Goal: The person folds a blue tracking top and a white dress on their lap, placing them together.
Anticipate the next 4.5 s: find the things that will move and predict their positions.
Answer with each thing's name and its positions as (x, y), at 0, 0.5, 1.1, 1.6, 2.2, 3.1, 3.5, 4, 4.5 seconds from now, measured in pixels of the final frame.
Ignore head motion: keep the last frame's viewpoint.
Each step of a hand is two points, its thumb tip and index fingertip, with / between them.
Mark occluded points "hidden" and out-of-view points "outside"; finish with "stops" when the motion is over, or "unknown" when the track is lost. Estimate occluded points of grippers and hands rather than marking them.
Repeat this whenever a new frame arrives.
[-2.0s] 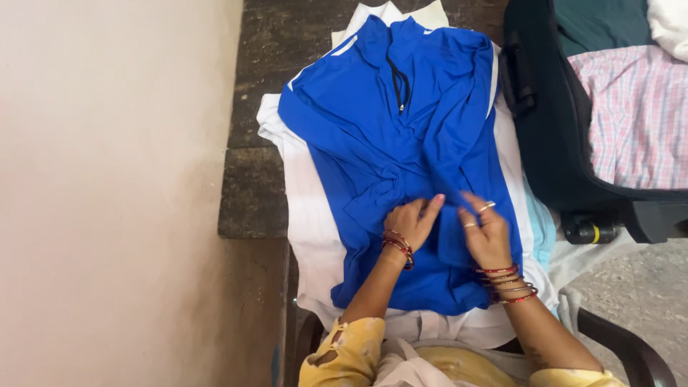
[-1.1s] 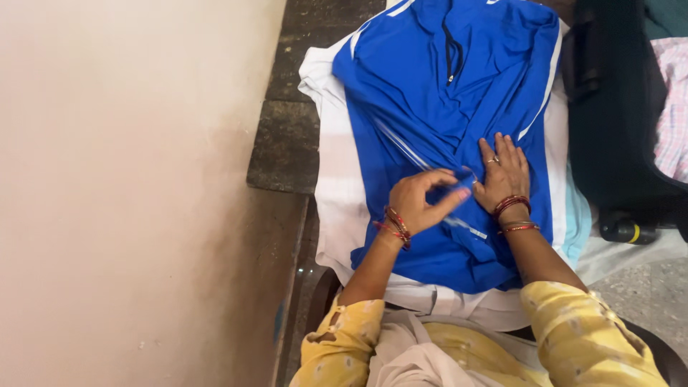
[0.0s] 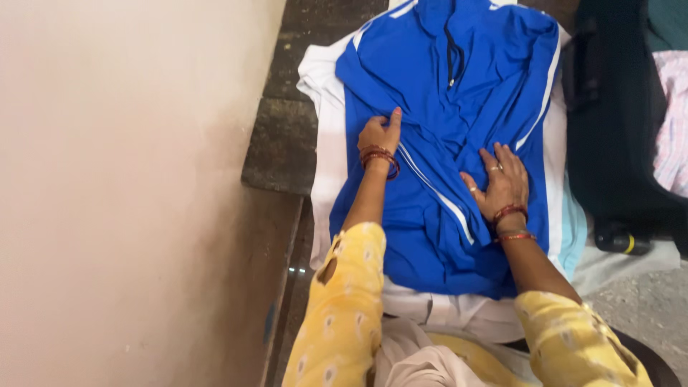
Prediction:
blue track top with white stripes: (445, 144) (445, 141) (442, 140) (446, 140) (450, 139) (452, 144) (458, 145) (458, 150) (452, 147)
left hand: (399, 109)/(384, 120) (394, 74)/(359, 70) (437, 192)/(435, 172) (425, 242)/(437, 188) (394, 297)/(395, 257) (376, 247)/(370, 239) (363, 260)/(373, 251) (346, 268)/(364, 263) (442, 228)/(444, 197)
right hand: (463, 175)/(484, 151) (465, 167)/(487, 137) (472, 164)/(489, 140) (471, 170)/(488, 141) (486, 311)/(493, 269) (535, 270)/(544, 266) (595, 287)/(601, 286) (607, 302)/(606, 286) (478, 244)/(499, 219)

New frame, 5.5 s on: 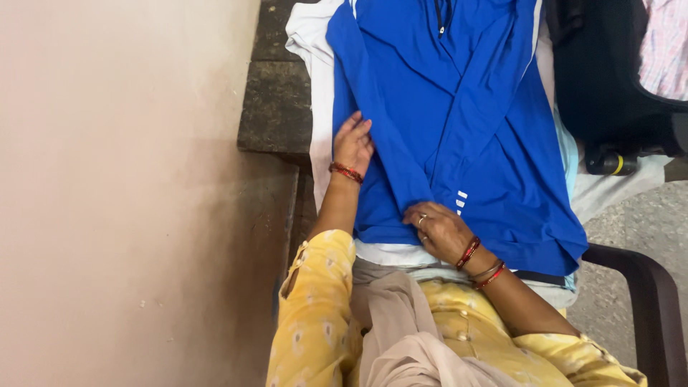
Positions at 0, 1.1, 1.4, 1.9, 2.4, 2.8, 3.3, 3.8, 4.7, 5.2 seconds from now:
left hand: (367, 123)/(364, 113) (450, 178)/(459, 166) (420, 188)/(417, 169) (390, 117)/(357, 91) (398, 111)/(375, 88) (392, 109)/(374, 72) (398, 100)/(370, 70) (412, 96)/(380, 66) (416, 105)/(382, 64) (450, 156)/(410, 111)
right hand: (422, 229)/(407, 222) (476, 181)/(471, 172) (473, 203)/(489, 176) (449, 137)/(469, 104) (441, 102)/(464, 69) (424, 63)/(438, 32) (397, 32)/(413, 2) (436, 36)/(459, 7) (437, 127)/(467, 81) (440, 137)/(466, 91)

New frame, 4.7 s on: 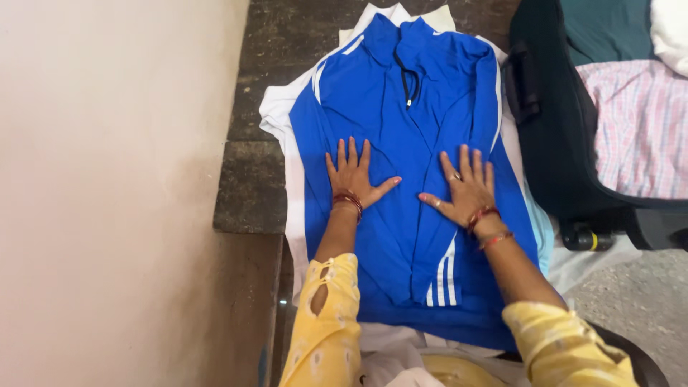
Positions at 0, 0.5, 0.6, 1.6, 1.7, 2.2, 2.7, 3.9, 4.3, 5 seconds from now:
off-white garment with elastic waist: (671, 34) (671, 34) (671, 34) (671, 34) (671, 34) (671, 34) (671, 34) hidden hidden (450, 272)
left hand: (397, 178)/(362, 139) (433, 228)/(391, 184) (425, 226)/(381, 182) (416, 255)/(367, 197) (416, 255)/(367, 196) (437, 227)/(386, 177) (440, 229)/(384, 180) (445, 226)/(414, 173) (440, 225)/(410, 177) (392, 253)/(400, 242)
right hand: (419, 198)/(444, 153) (423, 208)/(444, 164) (428, 222)/(446, 171) (451, 259)/(479, 202) (452, 261)/(480, 208) (453, 270)/(485, 217) (454, 221)/(478, 190) unknown

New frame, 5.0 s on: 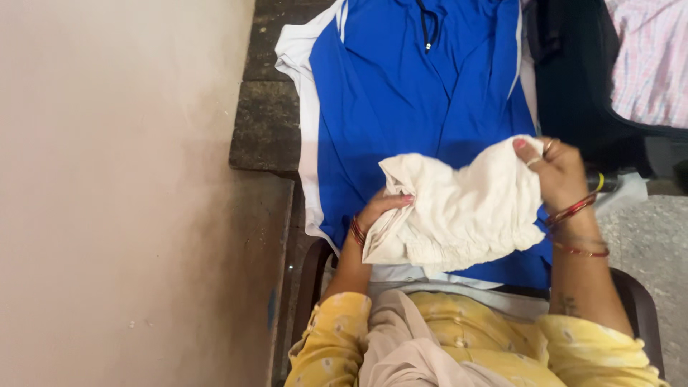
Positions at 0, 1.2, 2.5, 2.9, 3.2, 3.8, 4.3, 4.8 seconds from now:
off-white garment with elastic waist: (457, 213) (442, 179) (447, 153) (442, 153) (445, 155) (435, 135) (430, 143) (427, 151)
left hand: (402, 194)/(410, 186) (424, 217)/(421, 183) (412, 123)/(385, 93) (422, 142)/(405, 111) (415, 132)/(393, 107) (422, 145)/(411, 115) (416, 214)/(413, 201) (391, 171)/(361, 150)
right hand: (520, 144)/(514, 150) (467, 202)/(503, 163) (484, 118)/(511, 77) (457, 146)/(483, 98) (462, 147)/(486, 101) (442, 147)/(460, 112) (462, 210)/(473, 178) (474, 172)/(505, 145)

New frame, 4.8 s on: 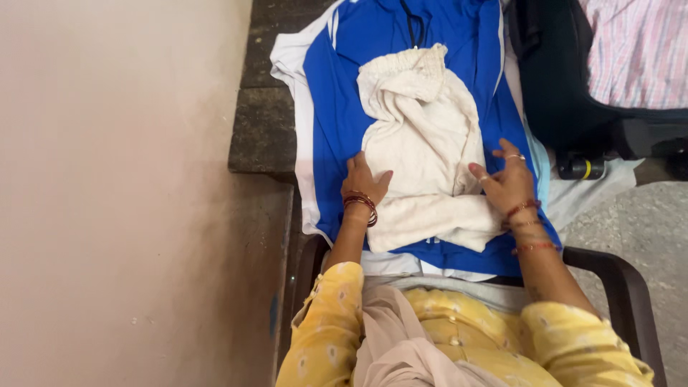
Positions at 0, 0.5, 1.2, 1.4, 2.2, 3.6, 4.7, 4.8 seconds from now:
off-white garment with elastic waist: (425, 153) (432, 134) (424, 126) (427, 135) (430, 121) (434, 148) (435, 163) (436, 164)
left hand: (390, 172)/(360, 153) (391, 116)/(368, 95) (379, 153)/(363, 135) (372, 171)/(363, 171) (381, 147)/(362, 108) (375, 197)/(379, 196) (404, 168)/(399, 152) (418, 195)/(420, 191)
right hand: (471, 171)/(500, 145) (495, 96)/(504, 68) (452, 190)/(448, 173) (457, 250)/(450, 231) (497, 101)/(512, 83) (482, 254)/(476, 232) (463, 148)/(493, 113) (457, 140)/(491, 101)

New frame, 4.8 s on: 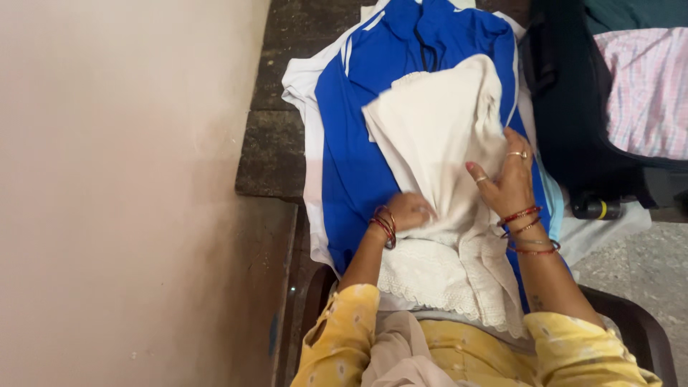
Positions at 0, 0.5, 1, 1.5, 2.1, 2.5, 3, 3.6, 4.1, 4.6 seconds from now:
off-white garment with elastic waist: (447, 188) (446, 184) (454, 186) (453, 185) (449, 186) (455, 193) (443, 120) (438, 137) (435, 136) (438, 151)
left hand: (427, 217)/(428, 213) (401, 129)/(380, 129) (447, 179)/(444, 158) (414, 137)/(425, 158) (411, 153)/(417, 146) (430, 142)/(427, 141) (377, 42)/(356, 21) (390, 111)/(395, 84) (400, 100)/(372, 74) (419, 151)/(391, 124)
right hand: (470, 167)/(506, 129) (447, 176)/(463, 147) (465, 166)/(494, 136) (430, 136)/(435, 120) (451, 131)/(454, 128) (499, 120)/(486, 115) (517, 12)/(528, 7) (470, 102)/(463, 79) (455, 94)/(483, 62) (450, 152)/(463, 121)

